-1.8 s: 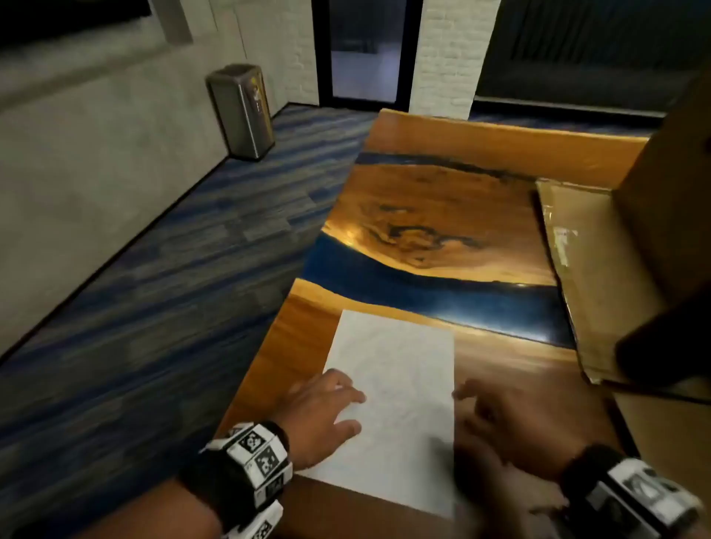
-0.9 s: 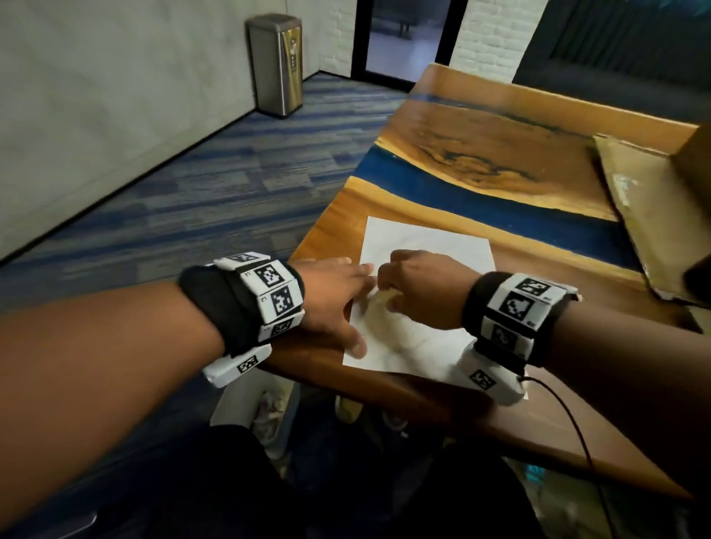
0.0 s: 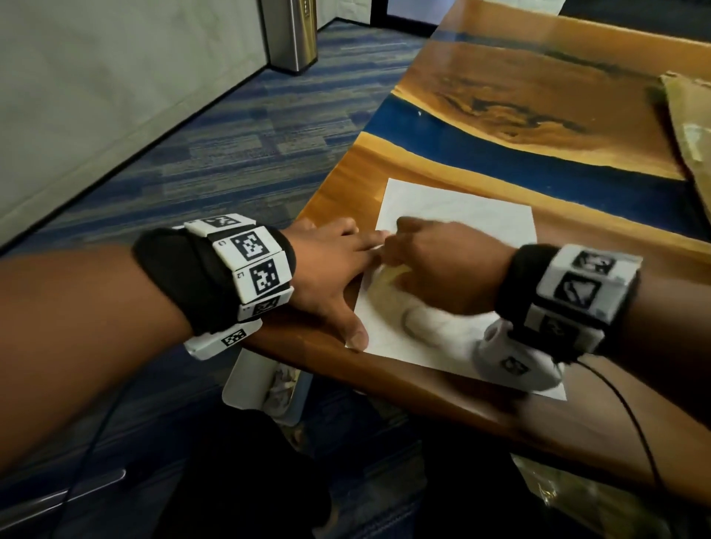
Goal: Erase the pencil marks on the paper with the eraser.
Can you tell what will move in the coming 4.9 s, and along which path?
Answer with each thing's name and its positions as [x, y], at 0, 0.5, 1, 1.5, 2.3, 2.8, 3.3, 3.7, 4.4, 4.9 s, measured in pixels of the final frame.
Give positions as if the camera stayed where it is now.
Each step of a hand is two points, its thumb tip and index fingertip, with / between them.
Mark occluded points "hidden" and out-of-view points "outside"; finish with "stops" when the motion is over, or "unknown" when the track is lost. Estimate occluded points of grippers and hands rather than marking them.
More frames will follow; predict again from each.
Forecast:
white paper sheet with pencil marks: [459, 278] [459, 275] [453, 272] [452, 268] [452, 270] [452, 269] [452, 268] [453, 269] [443, 262] [444, 262]
small pale yellow eraser: [390, 273] [404, 270] [414, 265] [386, 316] [418, 276] [403, 298] [404, 307] [395, 326] [435, 299] [412, 324]
left hand: [368, 349]/[393, 261] [368, 348]/[393, 253] [375, 349]/[402, 253] [373, 350]/[393, 261] [376, 353]/[399, 256] [374, 354]/[397, 256] [376, 353]/[404, 263] [375, 352]/[408, 258] [383, 350]/[408, 249] [383, 350]/[408, 251]
right hand: [388, 282]/[375, 267] [403, 275]/[393, 259] [414, 269]/[407, 251] [392, 322]/[373, 300] [418, 282]/[409, 266] [408, 302]/[391, 283] [415, 308]/[388, 286] [408, 328]/[384, 306] [438, 300]/[426, 276] [425, 328]/[406, 302]

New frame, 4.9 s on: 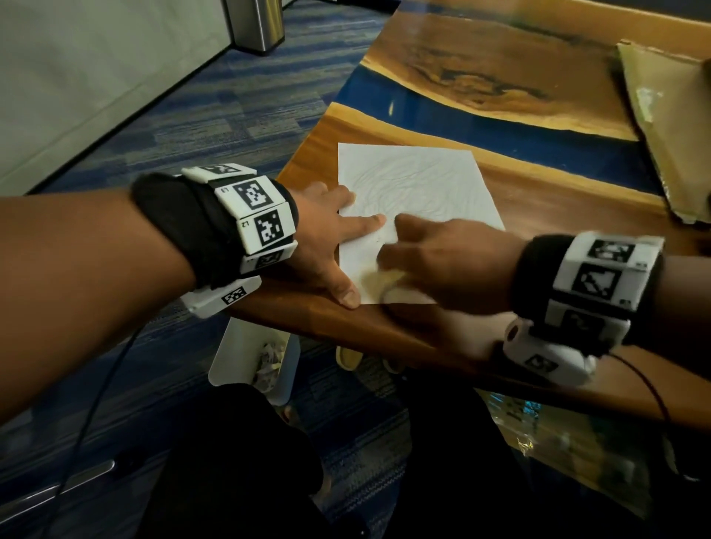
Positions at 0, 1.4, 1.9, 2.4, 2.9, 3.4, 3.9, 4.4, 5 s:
small pale yellow eraser: [388, 279] [420, 242] [417, 243] [390, 277] [391, 279] [424, 245] [418, 252] [382, 292] [397, 273]
left hand: [361, 304]/[381, 213] [364, 289]/[380, 222] [370, 306]/[390, 225] [368, 308]/[386, 231] [370, 306]/[394, 229] [372, 309]/[404, 229] [374, 310]/[400, 231] [376, 312]/[392, 238] [378, 312]/[399, 232]
right hand: [400, 282]/[381, 260] [424, 242]/[416, 228] [417, 245]/[408, 228] [397, 275]/[380, 259] [399, 277]/[386, 263] [422, 246]/[410, 233] [416, 252]/[405, 238] [386, 290]/[374, 279] [399, 272]/[387, 258]

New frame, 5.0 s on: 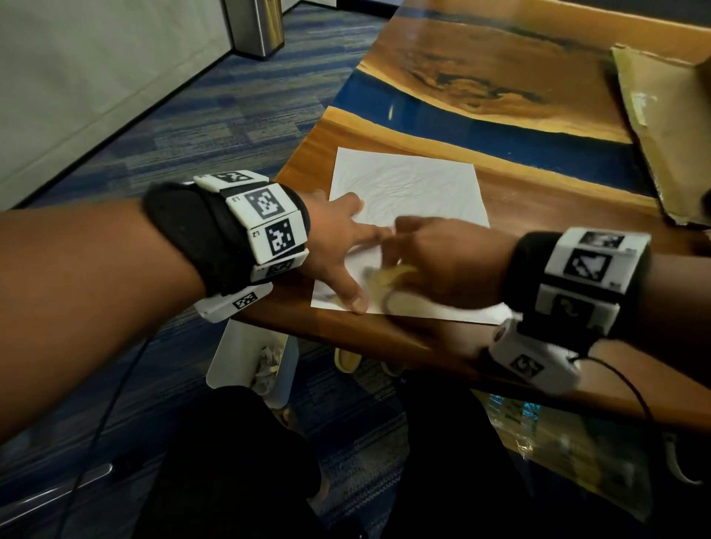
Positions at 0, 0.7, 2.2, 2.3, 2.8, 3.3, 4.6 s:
white paper sheet with pencil marks: [408, 228] [408, 230] [361, 228] stops
small pale yellow eraser: [391, 275] [412, 252] [359, 280] [383, 243] [361, 296] [388, 253] [365, 302]
left hand: [372, 313]/[393, 234] [375, 313]/[404, 229] [338, 315]/[360, 230] [335, 316]/[361, 229] [340, 317]/[373, 233] [338, 315]/[375, 230] [346, 316]/[371, 233]
right hand: [393, 273]/[381, 260] [412, 255]/[401, 239] [365, 278]/[352, 266] [380, 244]/[370, 231] [366, 301]/[351, 288] [393, 257]/[378, 245] [372, 304]/[363, 293]

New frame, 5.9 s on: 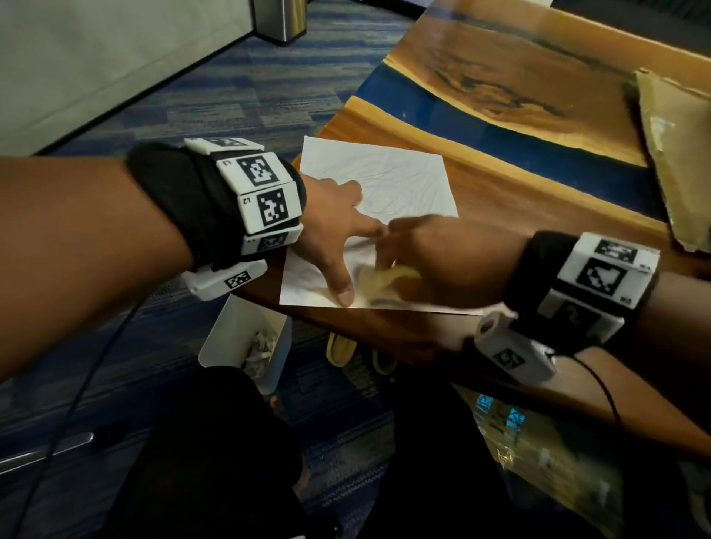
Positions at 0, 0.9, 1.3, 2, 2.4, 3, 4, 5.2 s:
small pale yellow eraser: [390, 276] [384, 291] [395, 272] [413, 247] [393, 295] [380, 295] [397, 277] [394, 294]
left hand: [357, 303]/[394, 229] [364, 308]/[395, 229] [365, 307]/[394, 231] [366, 308]/[396, 231] [364, 309]/[397, 232] [365, 309]/[395, 231] [376, 312]/[399, 231] [374, 313]/[404, 234]
right hand: [388, 280]/[374, 266] [388, 293]/[377, 281] [397, 268]/[389, 260] [414, 252]/[403, 242] [395, 302]/[379, 286] [388, 304]/[371, 287] [402, 276]/[391, 261] [407, 295]/[390, 281]

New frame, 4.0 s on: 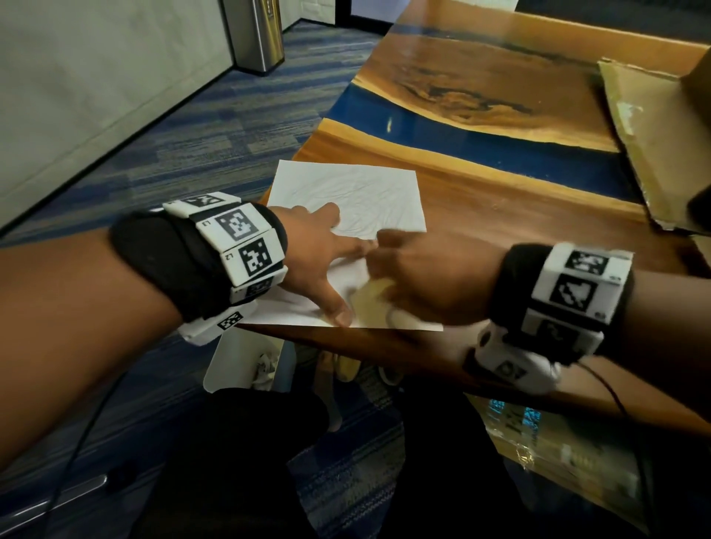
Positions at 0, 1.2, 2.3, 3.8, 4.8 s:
small pale yellow eraser: [377, 288] [375, 305] [391, 265] [396, 275] [388, 311]
left hand: [358, 325]/[377, 243] [357, 326]/[383, 245] [366, 320]/[383, 240] [366, 323]/[393, 236] [378, 334]/[391, 238]
right hand: [381, 287]/[370, 273] [387, 305]/[371, 293] [397, 272]/[378, 255] [400, 281]/[384, 263] [392, 320]/[373, 294]

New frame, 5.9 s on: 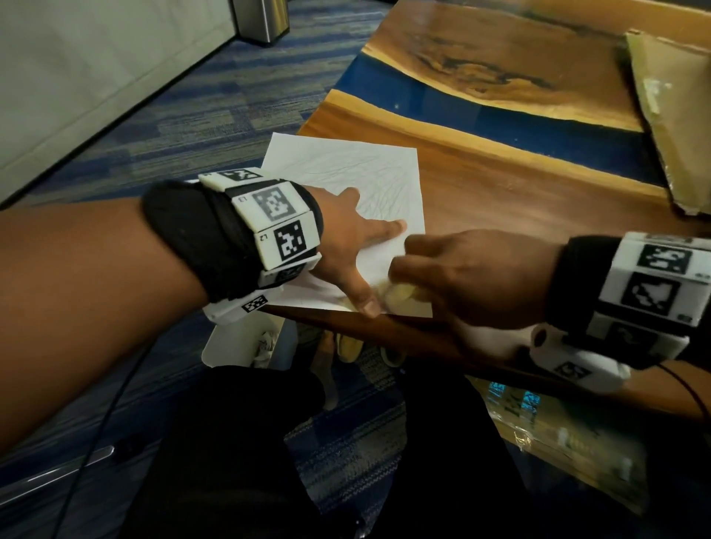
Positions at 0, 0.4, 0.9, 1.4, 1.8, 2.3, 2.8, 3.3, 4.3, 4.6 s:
white paper sheet with pencil marks: [338, 219] [338, 218] [336, 219] [333, 233] [329, 247] [329, 248] [329, 249] [329, 249] stops
small pale yellow eraser: [400, 292] [417, 257] [429, 224] [437, 212] [419, 221] [405, 246] [413, 233] [400, 250] [406, 229] [413, 240]
left hand: [389, 315]/[408, 215] [388, 312]/[408, 214] [394, 314]/[406, 217] [386, 309]/[392, 220] [394, 296]/[393, 213] [390, 303]/[398, 213] [392, 305]/[398, 210] [396, 305]/[399, 215] [372, 307]/[388, 211] [373, 306]/[388, 209]
right hand: [414, 296]/[388, 276] [423, 260]/[401, 246] [436, 228]/[423, 216] [435, 219]/[431, 204] [421, 220]/[413, 211] [407, 241]/[398, 244] [413, 232]/[403, 232] [401, 249]/[392, 251] [406, 231]/[404, 236] [411, 243]/[404, 244]

